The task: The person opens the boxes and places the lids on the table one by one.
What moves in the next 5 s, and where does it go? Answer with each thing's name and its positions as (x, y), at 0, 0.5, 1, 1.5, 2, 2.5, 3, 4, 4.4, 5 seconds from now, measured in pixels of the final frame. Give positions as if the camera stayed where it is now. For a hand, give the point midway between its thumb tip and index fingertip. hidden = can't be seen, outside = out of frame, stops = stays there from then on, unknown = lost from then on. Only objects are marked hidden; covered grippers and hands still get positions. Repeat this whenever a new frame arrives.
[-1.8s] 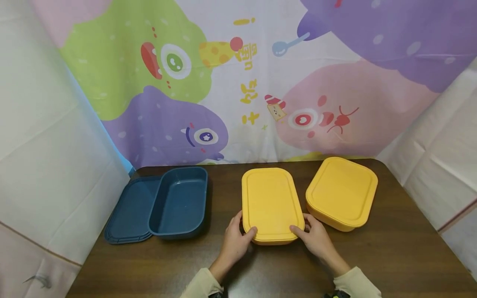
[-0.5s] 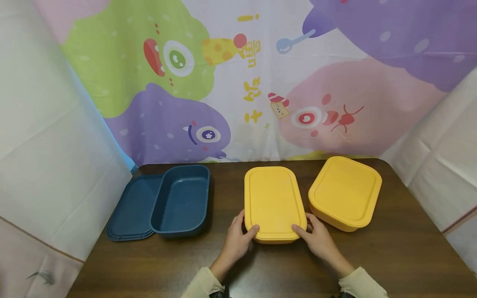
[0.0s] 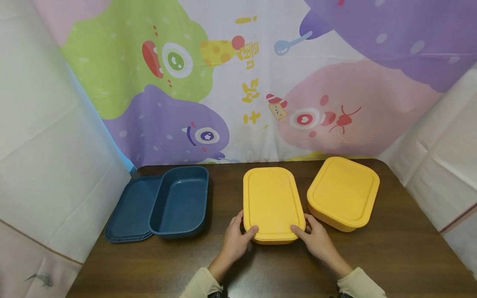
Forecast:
left hand: (247, 214) (253, 213) (276, 219) (286, 232) (284, 233) (284, 234) (283, 234) (284, 233) (283, 232) (281, 226)

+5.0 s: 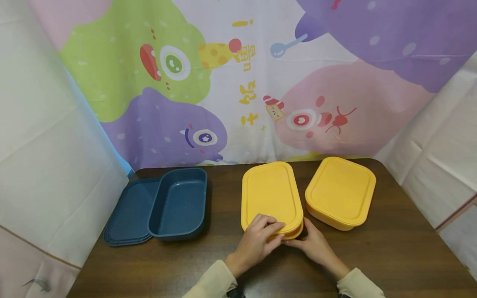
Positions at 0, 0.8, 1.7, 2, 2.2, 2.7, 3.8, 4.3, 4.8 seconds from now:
yellow plastic lid: (271, 197) (267, 191) (254, 184) (250, 184) (243, 182) (234, 184) (231, 190) (229, 192) (229, 195)
yellow plastic box: (292, 235) (292, 235) (292, 235) (292, 235) (292, 235) (292, 235) (275, 204) (275, 203) (277, 201)
left hand: (280, 226) (271, 216) (251, 207) (244, 206) (236, 204) (223, 204) (218, 203) (219, 206) (220, 212)

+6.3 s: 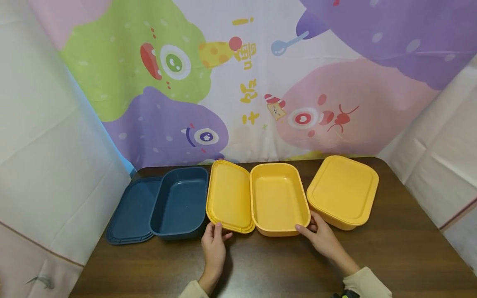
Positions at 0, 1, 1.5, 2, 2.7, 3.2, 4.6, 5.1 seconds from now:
left hand: (219, 217) (219, 222) (220, 225) (218, 228) (221, 230) (229, 227) (246, 203) (262, 198)
right hand: (295, 214) (297, 214) (300, 212) (298, 212) (298, 209) (296, 210) (305, 214) (311, 213)

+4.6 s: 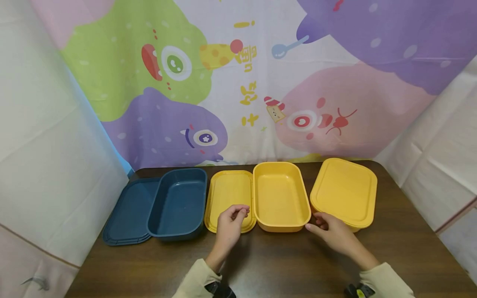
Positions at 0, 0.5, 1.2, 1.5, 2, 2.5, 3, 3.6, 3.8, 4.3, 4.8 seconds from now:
yellow plastic box: (354, 229) (354, 229) (354, 229) (354, 229) (354, 229) (354, 229) (340, 224) stops
left hand: (245, 205) (261, 199) (286, 197) (294, 193) (305, 192) (316, 194) (320, 198) (321, 204) (319, 204) (316, 204) (319, 207)
right hand: (304, 216) (310, 215) (327, 204) (334, 202) (341, 203) (350, 203) (356, 207) (355, 210) (354, 210) (357, 209) (359, 208)

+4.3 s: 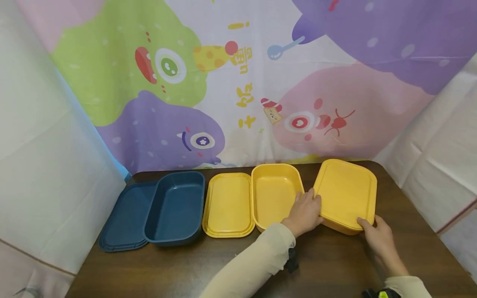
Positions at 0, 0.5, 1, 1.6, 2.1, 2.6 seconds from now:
yellow plastic lid: (345, 194) (346, 193) (349, 192) (355, 192) (360, 197) (362, 204)
yellow plastic box: (341, 229) (341, 228) (344, 228) (354, 230) (361, 234) (365, 244)
left hand: (315, 206) (318, 209) (324, 209) (334, 213) (339, 219) (342, 226)
right hand: (357, 211) (359, 209) (363, 208) (368, 209) (374, 212) (382, 220)

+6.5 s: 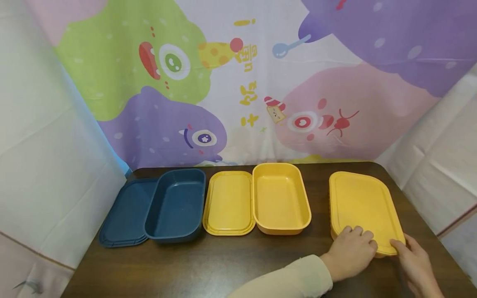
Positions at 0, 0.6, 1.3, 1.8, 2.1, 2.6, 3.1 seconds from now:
left hand: (362, 245) (364, 246) (356, 245) (354, 245) (353, 241) (354, 238) (352, 229)

